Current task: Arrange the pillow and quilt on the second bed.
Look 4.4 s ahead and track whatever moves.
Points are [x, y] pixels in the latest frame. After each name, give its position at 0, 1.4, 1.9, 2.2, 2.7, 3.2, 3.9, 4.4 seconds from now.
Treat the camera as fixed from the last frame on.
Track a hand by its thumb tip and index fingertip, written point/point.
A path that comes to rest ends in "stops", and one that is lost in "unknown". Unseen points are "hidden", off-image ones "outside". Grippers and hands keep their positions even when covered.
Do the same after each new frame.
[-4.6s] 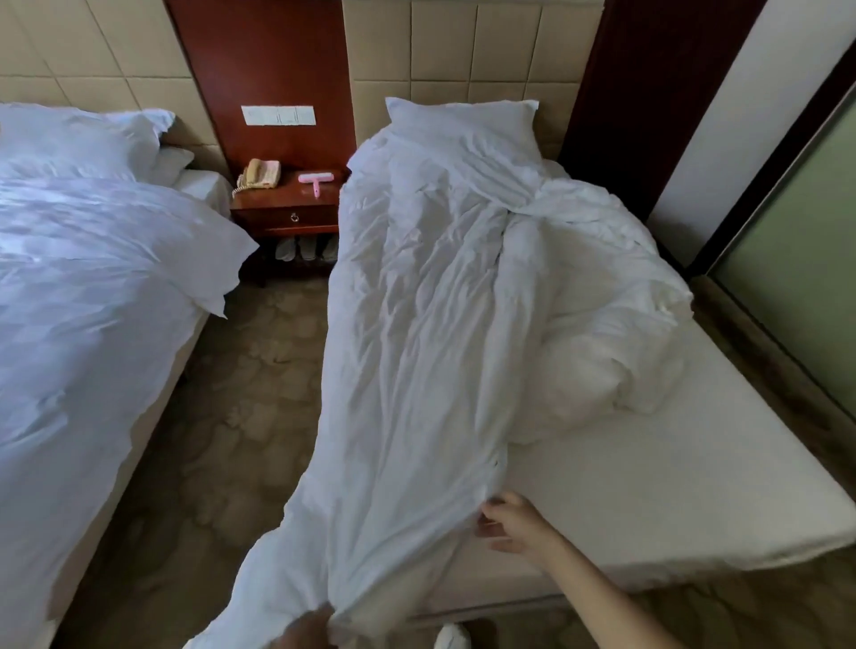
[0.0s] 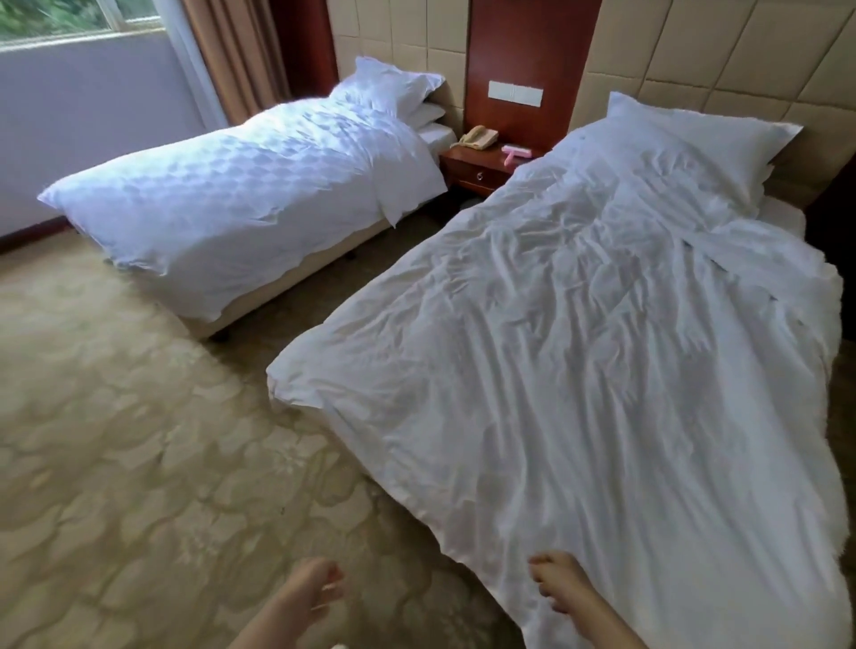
white quilt: [602, 335] hidden hidden hidden [626, 356] stops

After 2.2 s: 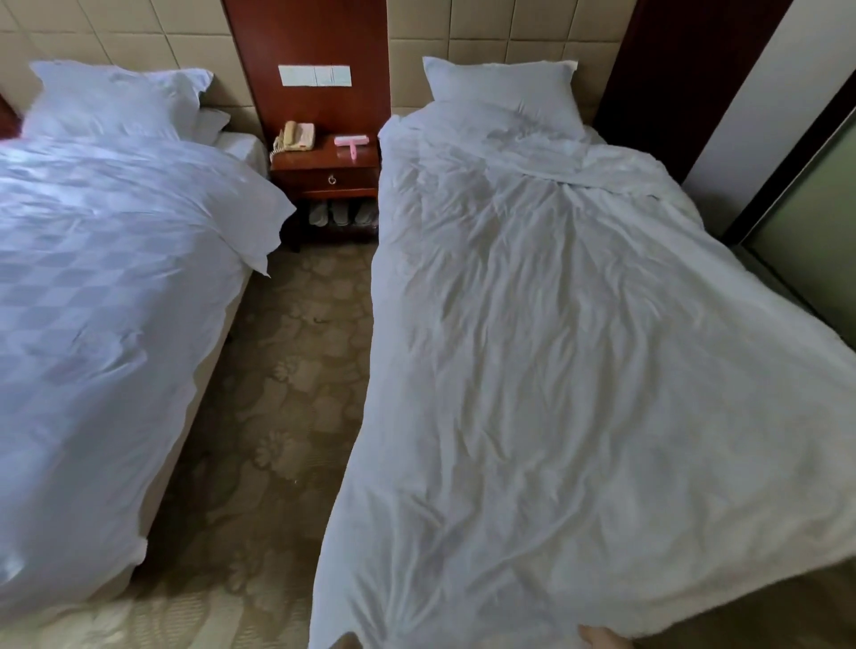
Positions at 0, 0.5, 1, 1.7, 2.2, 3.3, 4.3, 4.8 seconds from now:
white quilt: hidden [557, 290] [557, 290] [557, 290] [557, 290] [473, 102] [467, 80] [477, 79]

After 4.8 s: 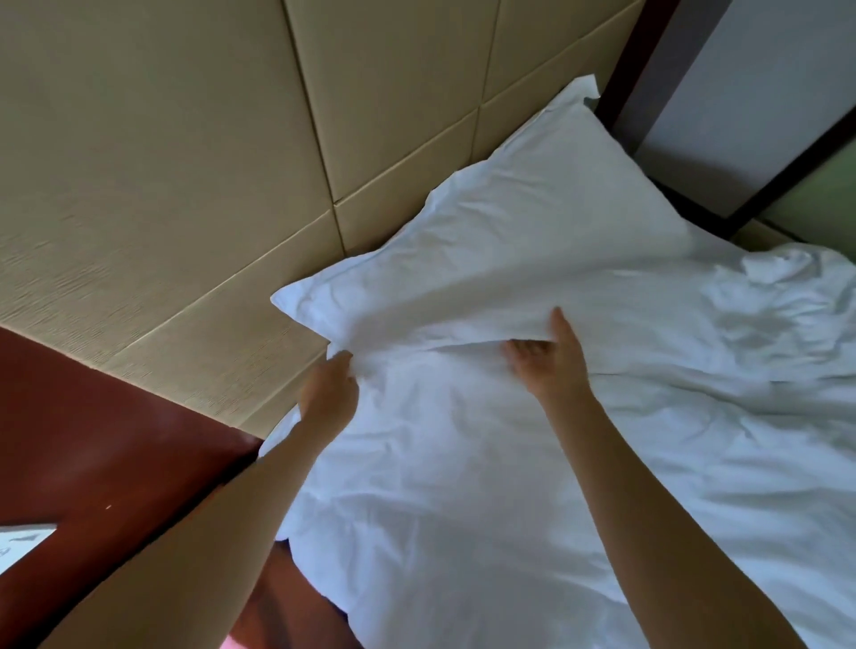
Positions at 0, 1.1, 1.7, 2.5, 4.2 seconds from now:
white quilt: [736, 488] outside stops
left hand: [334, 376]/[346, 365] [378, 623]/[378, 601] outside outside unknown
right hand: [536, 306]/[519, 310] outside/[520, 642] outside outside unknown

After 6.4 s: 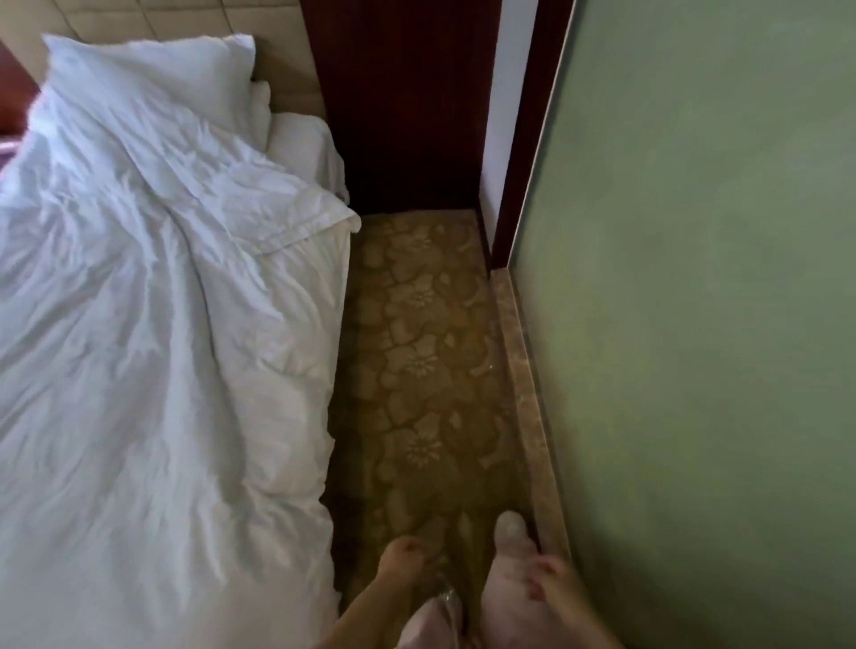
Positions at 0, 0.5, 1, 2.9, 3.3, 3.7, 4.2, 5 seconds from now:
white quilt: [147, 388] [147, 388] [147, 388] [148, 229] [197, 119] [221, 70] [229, 111] [202, 102]

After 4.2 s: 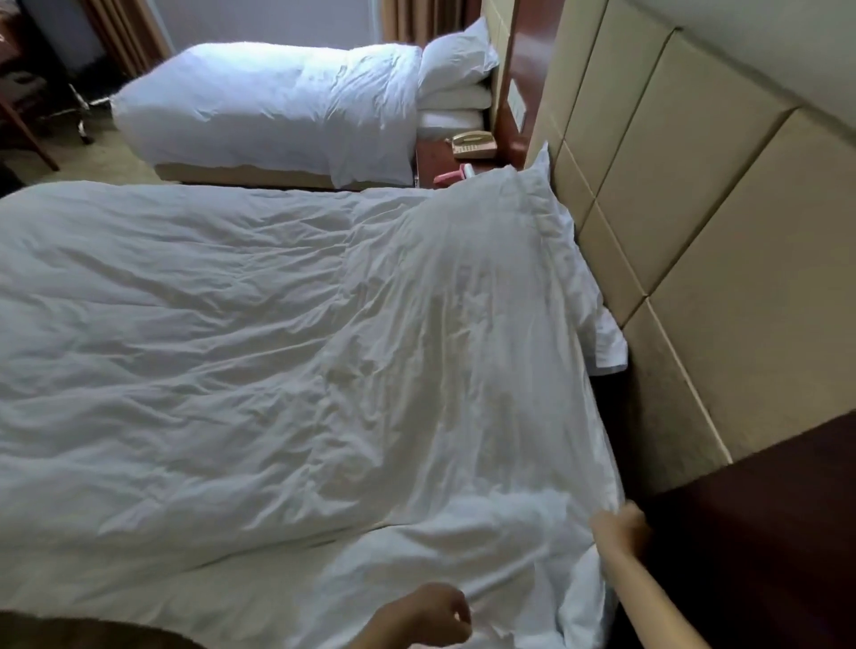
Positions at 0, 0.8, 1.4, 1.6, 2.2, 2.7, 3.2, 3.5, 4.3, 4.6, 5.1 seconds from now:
white quilt: [254, 388] [199, 354] [131, 316] [159, 320] [182, 336] [205, 347] [190, 356] [201, 346] [194, 329] [177, 335] [151, 347]
left hand: [464, 609]/[469, 607] [292, 514]/[300, 516] [154, 445]/[161, 463] [178, 468]/[166, 469] [196, 443]/[204, 457] [200, 467]/[204, 476] [184, 510]/[180, 512] [226, 437]/[215, 429] [214, 387]/[208, 408] [205, 394]/[204, 414] [168, 485]/[168, 492]
right hand: [600, 526]/[609, 521] [474, 483]/[462, 433] [261, 481]/[250, 500] [268, 518]/[256, 495] [353, 426]/[363, 447] [387, 448]/[394, 458] [361, 509]/[366, 509] [382, 438]/[379, 444] [405, 366]/[411, 376] [403, 371]/[409, 385] [393, 423]/[401, 445]

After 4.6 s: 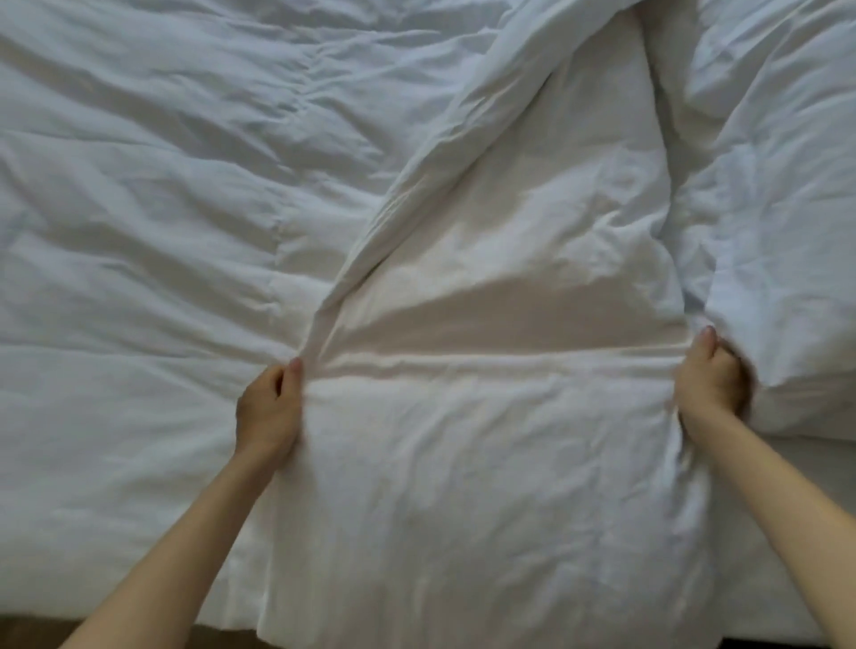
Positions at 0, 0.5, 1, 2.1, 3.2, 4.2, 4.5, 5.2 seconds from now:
white quilt: [214, 227] [159, 255] outside outside outside outside outside outside
left hand: [293, 356]/[297, 396] [257, 540]/[260, 560] [38, 490]/[39, 458] outside outside outside outside outside
right hand: [710, 326]/[692, 347] [705, 446]/[694, 476] [193, 485]/[254, 427] outside/[4, 317] outside outside outside outside

